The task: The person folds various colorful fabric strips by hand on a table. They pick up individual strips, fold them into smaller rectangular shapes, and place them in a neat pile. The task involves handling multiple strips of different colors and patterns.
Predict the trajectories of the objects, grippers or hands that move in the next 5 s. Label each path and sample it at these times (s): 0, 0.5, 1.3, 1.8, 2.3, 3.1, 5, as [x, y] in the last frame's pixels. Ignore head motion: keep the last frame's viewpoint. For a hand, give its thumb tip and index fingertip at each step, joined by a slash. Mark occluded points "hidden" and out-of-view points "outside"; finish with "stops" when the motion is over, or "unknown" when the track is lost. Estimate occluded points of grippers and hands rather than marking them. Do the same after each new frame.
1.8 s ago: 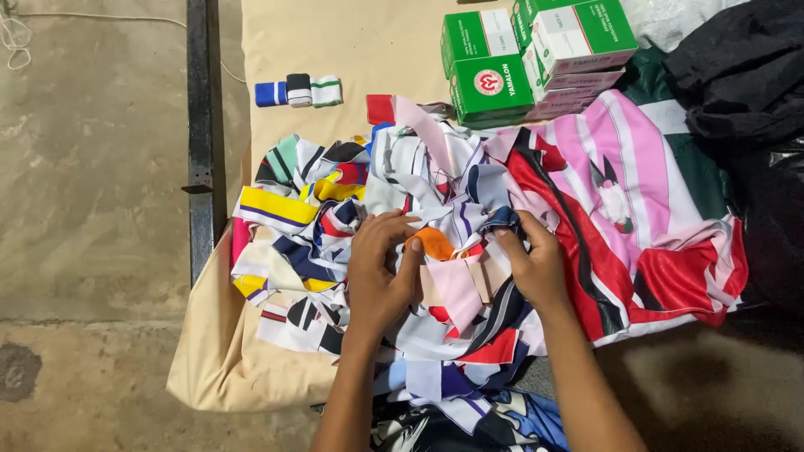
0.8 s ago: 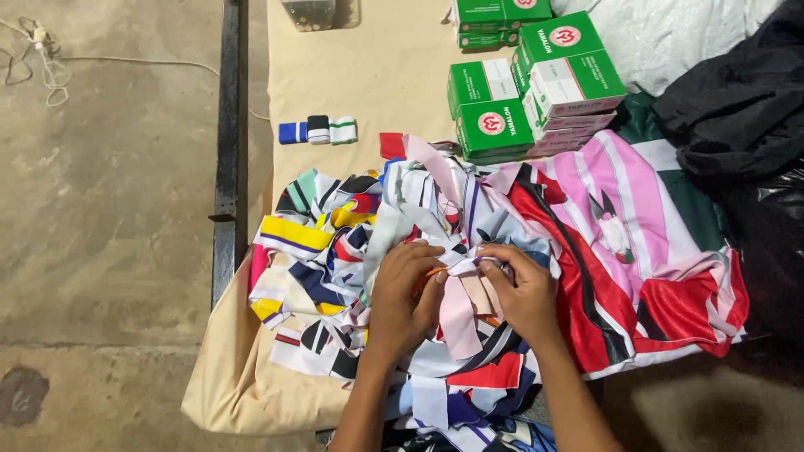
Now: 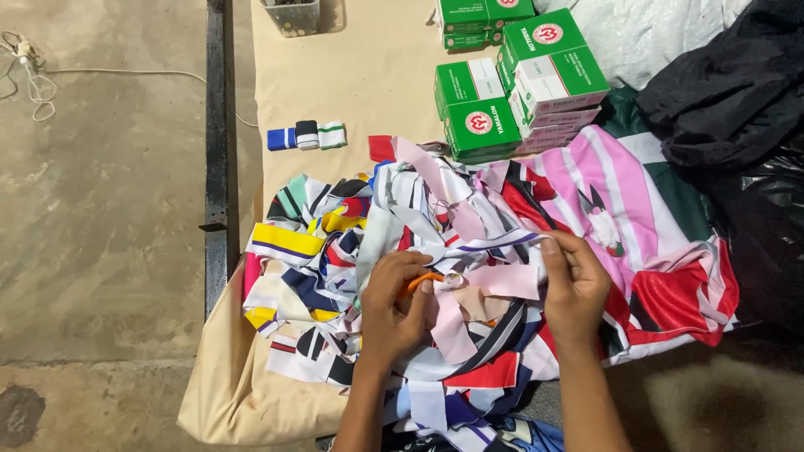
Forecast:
white fabric strip with purple stripe: [492, 245] [453, 301] [437, 262] [442, 274] [455, 284] [461, 276] [460, 294]
left hand: [426, 282]/[430, 274] [439, 289]/[441, 278] [431, 268]/[440, 260] [426, 277]/[438, 306] [446, 294]/[447, 283] [440, 285]/[430, 261] [442, 300]/[430, 299]
right hand: [548, 245]/[543, 235] [440, 337]/[434, 329] [449, 289]/[443, 268] [445, 293]/[439, 283] [462, 301]/[456, 286] [476, 291]/[474, 304] [522, 353]/[493, 340]

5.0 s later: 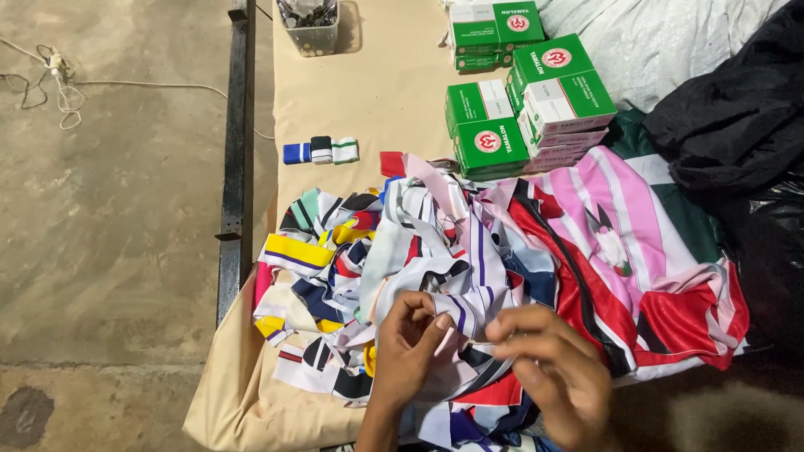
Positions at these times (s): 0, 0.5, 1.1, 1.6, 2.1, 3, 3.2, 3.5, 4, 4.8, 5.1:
white fabric strip with purple stripe: [465, 311] [466, 318] [467, 311] [468, 324] [467, 327] [472, 324] [468, 322] [469, 321] [466, 326] [466, 332] [465, 333]
left hand: [447, 316]/[436, 315] [456, 327]/[453, 306] [463, 333]/[464, 328] [463, 339]/[463, 323] [459, 333]/[451, 310] [453, 330]/[462, 323] [456, 336]/[463, 329] [466, 341]/[464, 332] [467, 341]/[465, 330] [457, 345]/[457, 336] [454, 345]/[457, 336]
right hand: [525, 372]/[497, 358] [481, 327]/[472, 300] [476, 332]/[472, 320] [480, 339]/[474, 324] [482, 323]/[476, 299] [479, 342]/[475, 330] [477, 345]/[474, 329] [478, 338]/[474, 324] [475, 341]/[470, 326] stops

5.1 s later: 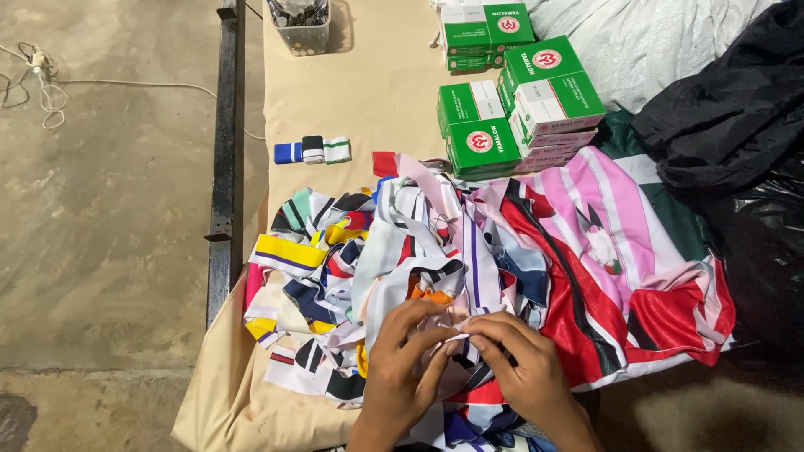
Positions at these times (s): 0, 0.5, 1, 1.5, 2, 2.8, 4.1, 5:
white fabric strip with purple stripe: [462, 329] [470, 321] [469, 322] [470, 315] [470, 320] [466, 320] [480, 324] [481, 316]
left hand: [452, 340]/[454, 332] [460, 330]/[458, 313] [464, 326]/[459, 300] [465, 326]/[470, 323] [470, 332]/[472, 320] [460, 327]/[470, 316] [471, 333]/[476, 331] [470, 328]/[475, 319]
right hand: [475, 340]/[465, 327] [489, 336]/[487, 328] [480, 329]/[474, 303] [486, 334]/[477, 312] [480, 335]/[477, 318] [477, 329]/[475, 315] [499, 328]/[487, 317] [489, 338]/[487, 315]

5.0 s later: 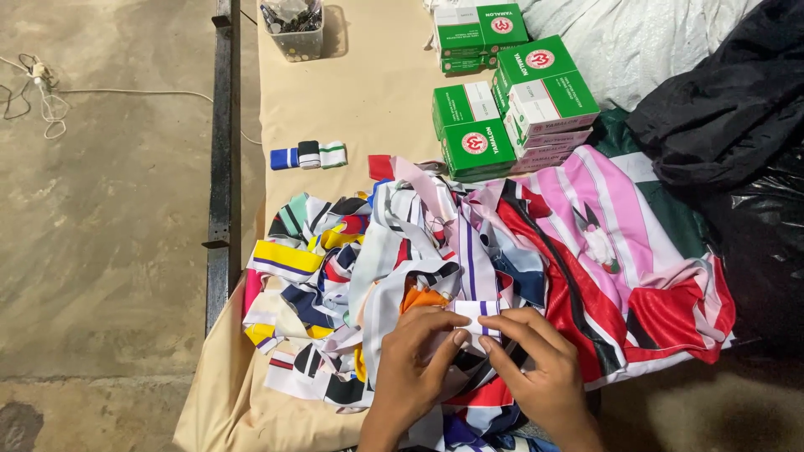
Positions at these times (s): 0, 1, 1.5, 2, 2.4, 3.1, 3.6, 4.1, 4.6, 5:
white fabric strip with purple stripe: [475, 320] [477, 339] [479, 345] [476, 341] [438, 337] [457, 338] [464, 337] [462, 339] [458, 330] [455, 323]
left hand: [463, 332]/[468, 323] [478, 349]/[474, 330] [485, 361]/[474, 361] [468, 349]/[458, 343] [418, 302]/[417, 303] [422, 334]/[453, 285] [450, 353]/[451, 334] [459, 356]/[451, 320] [449, 349]/[453, 342] [453, 346]/[453, 331]
right hand: [483, 341]/[480, 318] [492, 345]/[487, 328] [495, 341]/[489, 322] [497, 343]/[492, 325] [464, 367]/[458, 354] [466, 351]/[460, 336] [477, 337]/[469, 323] [473, 341]/[466, 321] [477, 348]/[472, 337] [470, 340]/[462, 320]

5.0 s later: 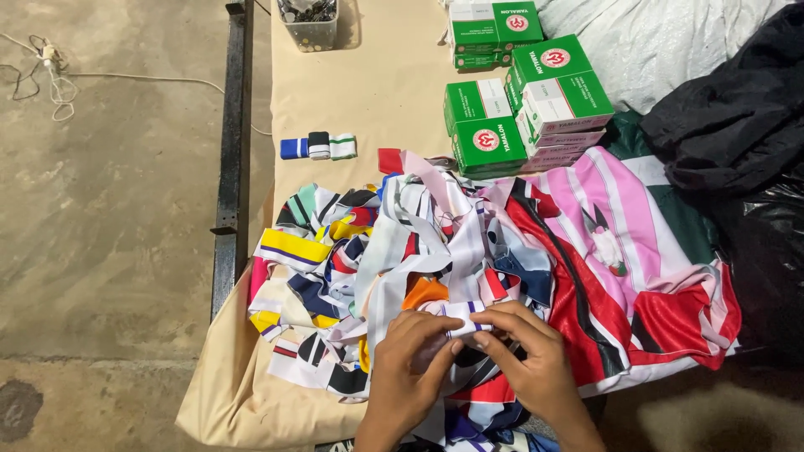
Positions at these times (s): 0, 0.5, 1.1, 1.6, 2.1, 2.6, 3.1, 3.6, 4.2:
white fabric strip with purple stripe: [464, 319] [449, 307] [467, 321] [469, 313] [467, 315] [468, 313] [470, 311] [473, 330] [477, 311]
left hand: [462, 341]/[462, 326] [443, 320]/[448, 314] [465, 331]/[455, 301] [459, 325]/[469, 324] [464, 329]/[467, 319] [465, 326]/[466, 318] [461, 330]/[469, 319] [466, 341]/[469, 325] [468, 320]/[467, 307]
right hand: [478, 337]/[470, 317] [470, 320]/[459, 309] [485, 327]/[480, 308] [480, 313]/[478, 291] [476, 329]/[471, 316] [478, 324]/[473, 310] [484, 327]/[480, 313] [489, 341]/[480, 328] [485, 328]/[493, 289]

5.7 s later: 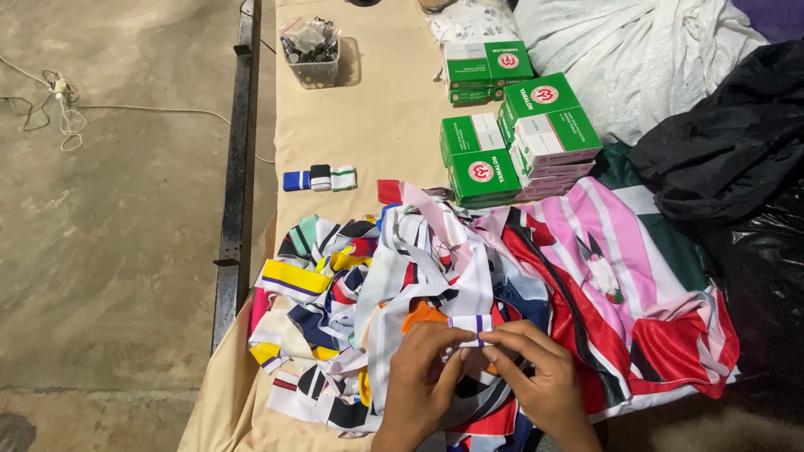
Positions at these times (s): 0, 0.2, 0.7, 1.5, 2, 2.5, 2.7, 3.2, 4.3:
white fabric strip with purple stripe: [470, 330] [471, 332] [468, 347] [479, 346] [474, 338] [474, 340] [475, 338] [475, 333] [482, 341]
right hand: [489, 350]/[481, 333] [487, 350]/[479, 336] [490, 357]/[482, 339] [485, 362]/[475, 336] [494, 354]/[478, 344] [493, 359]/[482, 346] [492, 359]/[485, 345] [487, 357]/[483, 338] [492, 354]/[496, 321]

